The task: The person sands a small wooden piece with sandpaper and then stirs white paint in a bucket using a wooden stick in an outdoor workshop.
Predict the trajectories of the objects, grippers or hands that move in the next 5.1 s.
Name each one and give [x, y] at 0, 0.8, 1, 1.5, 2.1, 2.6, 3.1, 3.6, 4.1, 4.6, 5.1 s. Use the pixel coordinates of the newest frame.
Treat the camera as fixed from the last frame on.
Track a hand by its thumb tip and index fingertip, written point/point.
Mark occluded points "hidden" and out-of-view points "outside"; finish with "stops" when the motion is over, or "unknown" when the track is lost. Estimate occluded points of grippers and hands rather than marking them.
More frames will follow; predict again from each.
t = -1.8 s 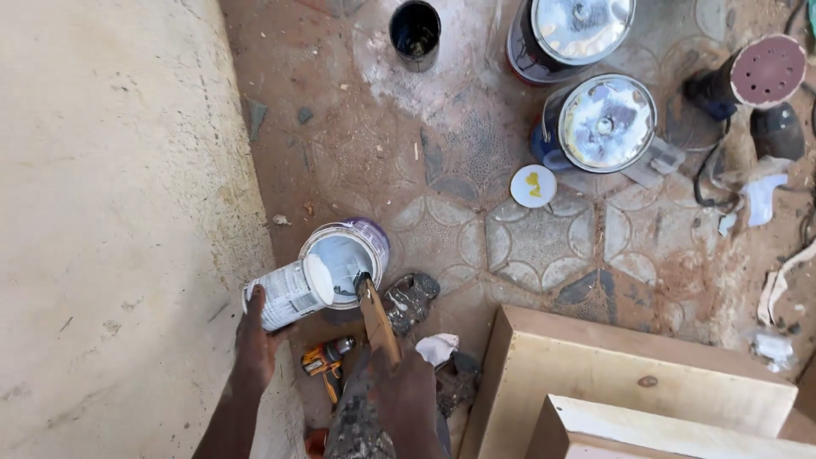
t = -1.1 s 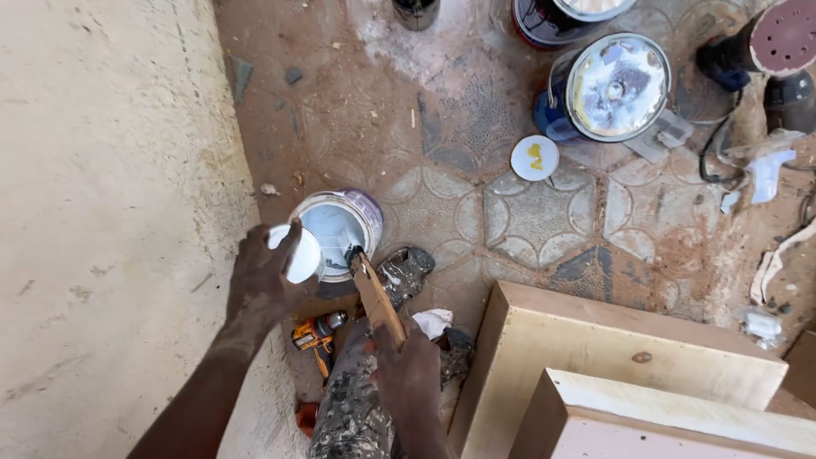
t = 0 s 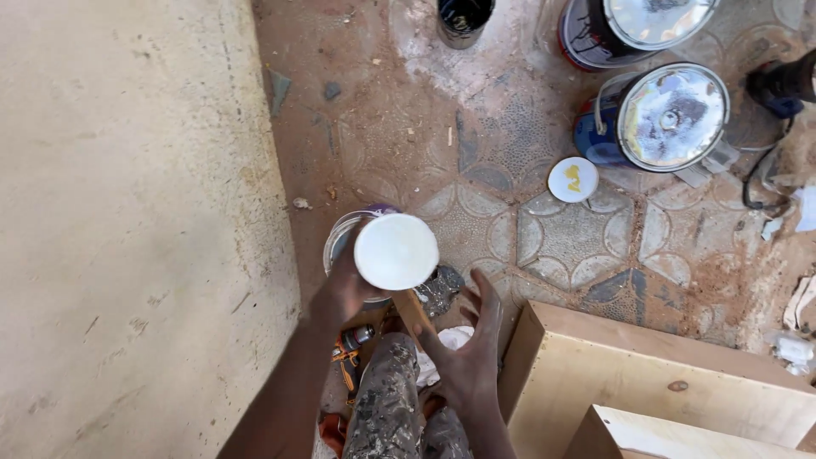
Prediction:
small white paint tin: [395, 252] [514, 274] [576, 272] [790, 307] [798, 329] [716, 282] [705, 305] stops
green plastic jug: hidden hidden hidden outside outside outside outside [721, 236] [674, 247] [740, 304] [605, 247]
small white jug cap: hidden hidden hidden [633, 145] outside outside hidden hidden hidden hidden hidden
left hand: [362, 230]/[379, 232] [485, 311]/[476, 249] [539, 313]/[537, 233] [633, 165]/[640, 146] outside outside unknown
right hand: [413, 328]/[477, 275] [493, 305]/[575, 274] [548, 307]/[634, 276] [762, 320]/outside [782, 307]/[784, 350] [682, 242]/[697, 312] [597, 276]/[591, 335] [648, 317]/[620, 311] [641, 328]/[611, 313] [654, 368]/[642, 365] [486, 238]/[481, 242]

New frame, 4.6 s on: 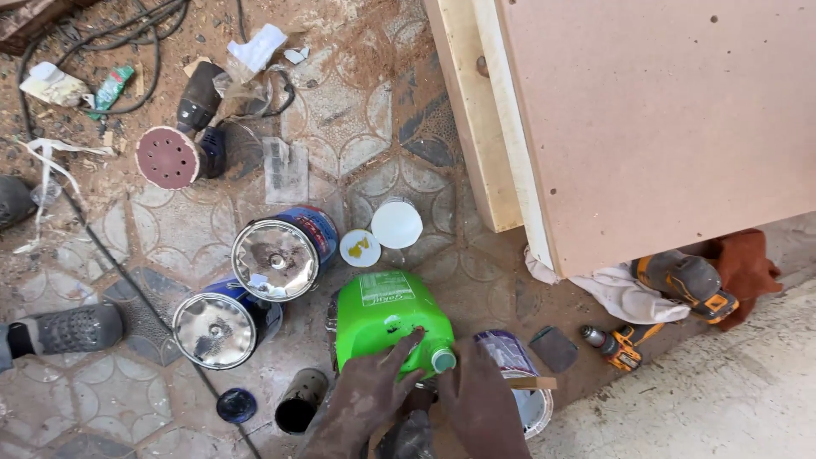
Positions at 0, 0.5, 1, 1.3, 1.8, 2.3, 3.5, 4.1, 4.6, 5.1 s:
green plastic jug: [390, 325] [407, 322] [399, 321] [399, 322] [411, 318] [390, 333] [383, 348] [384, 348] [385, 340] [396, 310]
small white jug cap: hidden hidden hidden hidden [492, 334] [460, 299] [457, 304] [457, 293] [447, 285] [435, 287]
left hand: [418, 376]/[420, 330] [403, 362]/[441, 333] [409, 352]/[437, 338] [390, 360]/[435, 325] [426, 327]/[394, 289] [399, 275]/[383, 277] [394, 279]/[376, 272] [394, 278]/[375, 272] [394, 278]/[374, 273] [419, 315]/[393, 281]
right hand: [448, 371]/[452, 354] [444, 394]/[448, 395] [429, 409]/[430, 408] [439, 403]/[441, 408] [489, 339]/[470, 353] [453, 302]/[435, 317] [444, 310]/[425, 330] [441, 301]/[424, 320] [439, 292]/[425, 317] [432, 291]/[432, 307]

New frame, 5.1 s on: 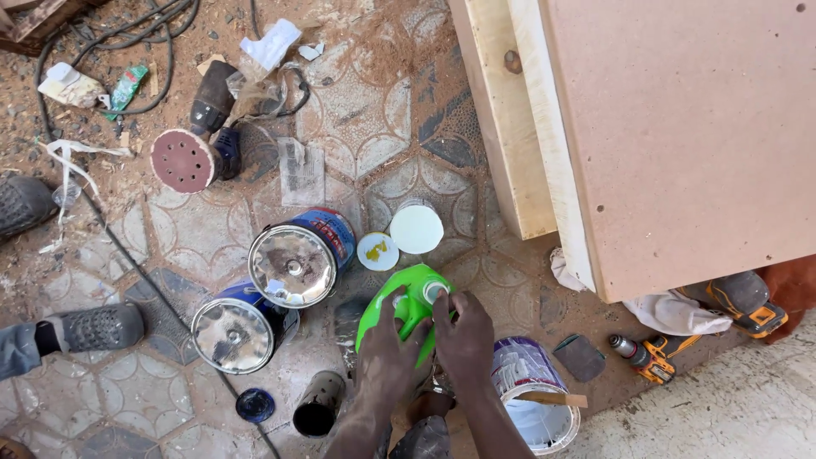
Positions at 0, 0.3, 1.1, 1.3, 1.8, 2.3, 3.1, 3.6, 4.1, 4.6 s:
small white paint tin: [416, 227] [416, 227] [416, 227] [416, 227] [416, 227] [473, 278] [485, 326] stops
wooden stirring stick: [551, 399] [551, 399] [551, 399] [551, 399] [551, 399] [551, 399] outside outside outside outside
green plastic jug: [402, 316] [398, 307] [392, 310] [375, 315] [346, 361] stops
small white jug cap: [435, 292] [417, 328] [411, 324] [394, 336] [305, 367] stops
left hand: [426, 321]/[401, 285] [412, 330]/[386, 345] [408, 324]/[387, 346] [398, 336]/[364, 347] [449, 328]/[410, 282] [458, 303]/[469, 238] outside/[571, 427] [517, 457]/[556, 445] outside [466, 458]/outside
right hand: [440, 296]/[441, 313] [418, 333]/[422, 347] [417, 330]/[424, 330] [453, 372]/[453, 353] [503, 402]/[495, 393] [526, 389]/[560, 401] outside outside [559, 440]/[548, 433] [551, 442]/[538, 428]

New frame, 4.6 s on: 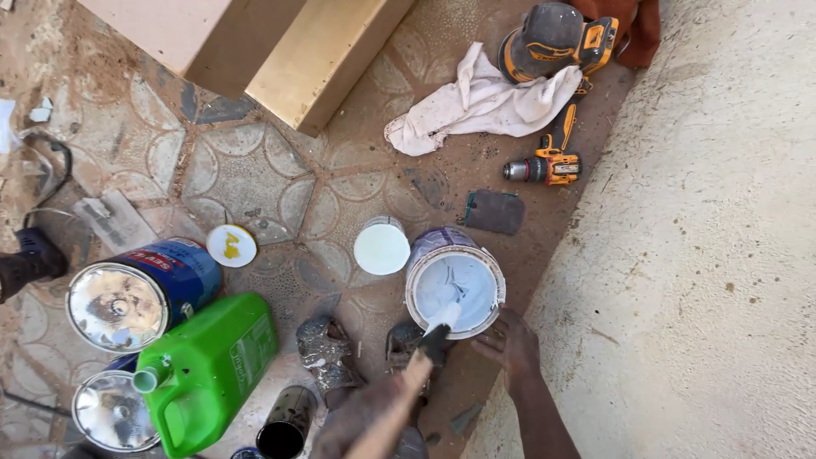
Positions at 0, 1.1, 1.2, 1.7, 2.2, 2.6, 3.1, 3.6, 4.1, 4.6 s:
small white paint tin: [381, 246] [381, 246] [421, 232] [416, 233] [410, 224] [403, 224] [403, 235] [403, 233] [398, 230] [381, 239]
wooden stirring stick: [408, 382] [356, 316] [385, 303] [400, 264] [401, 244] [405, 236] [389, 258] [400, 261] [402, 252] [355, 272]
left hand: [389, 378]/[422, 371] [380, 310]/[371, 287] [402, 300]/[401, 267] [409, 254]/[415, 256] [410, 243]/[409, 232] [403, 223]/[412, 236] [404, 264]/[398, 245] [404, 243]/[407, 253] [407, 246]/[406, 243] [375, 284]/[373, 249]
right hand: [504, 312]/[496, 306] [458, 231]/[454, 212] [443, 220]/[439, 208] [439, 211]/[431, 207] [438, 211]/[430, 203] [432, 209]/[429, 207] [431, 215]/[439, 182] [430, 214]/[440, 178] [426, 215]/[434, 180] [402, 222]/[430, 188]

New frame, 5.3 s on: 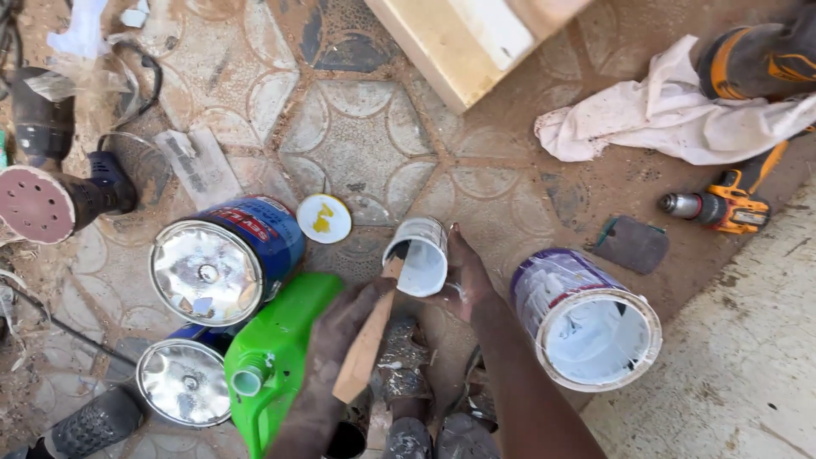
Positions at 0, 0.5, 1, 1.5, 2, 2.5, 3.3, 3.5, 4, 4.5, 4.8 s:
small white paint tin: [417, 256] [438, 328] outside outside [698, 447] outside [646, 314] [648, 344] stops
wooden stirring stick: [370, 329] [350, 398] [393, 410] [444, 425] [445, 419] [446, 416] [544, 380] [491, 386] [485, 384] [488, 362] [457, 364]
open purple paint bucket: [585, 320] [585, 320] [585, 320] [585, 320] [585, 320] [585, 320] [585, 320] [585, 320] [585, 320] [542, 346] [486, 333]
left hand: [382, 326]/[392, 284] [379, 375]/[370, 355] unknown
right hand: [453, 231]/[426, 246] [482, 291]/[449, 278] [588, 398]/[579, 371] [573, 377]/[655, 406] [633, 396]/[626, 368] [669, 389]/[622, 344] [618, 285]/[581, 266] [594, 347]/[562, 328] [528, 361]/[537, 344] [566, 301]/[539, 273] [514, 315]/[509, 290]

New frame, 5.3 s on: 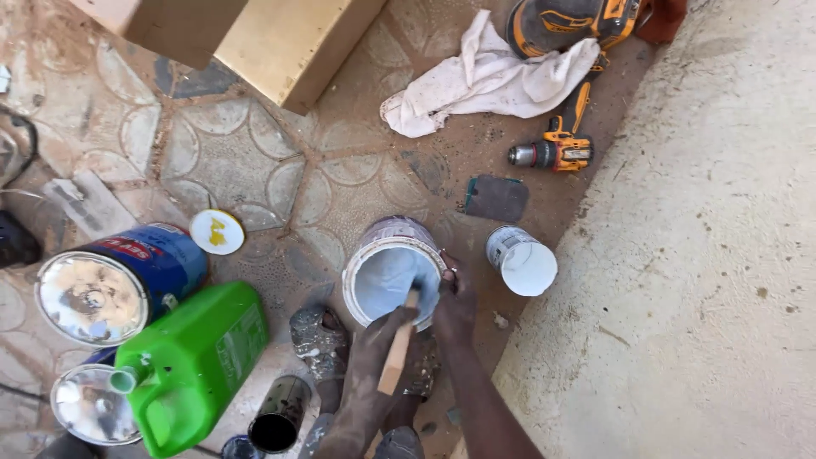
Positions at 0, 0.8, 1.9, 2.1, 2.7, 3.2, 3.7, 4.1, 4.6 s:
wooden stirring stick: [400, 339] [381, 319] [382, 334] [402, 336] [413, 332] [372, 317] [371, 341] [379, 344] [359, 327]
left hand: [412, 342]/[416, 310] [395, 310]/[395, 289] [400, 317]/[398, 305] [412, 313]/[409, 301] [418, 309]/[406, 295] [340, 307]/[393, 300] [387, 323]/[383, 314] [385, 350]/[390, 315] [390, 323]/[390, 309]

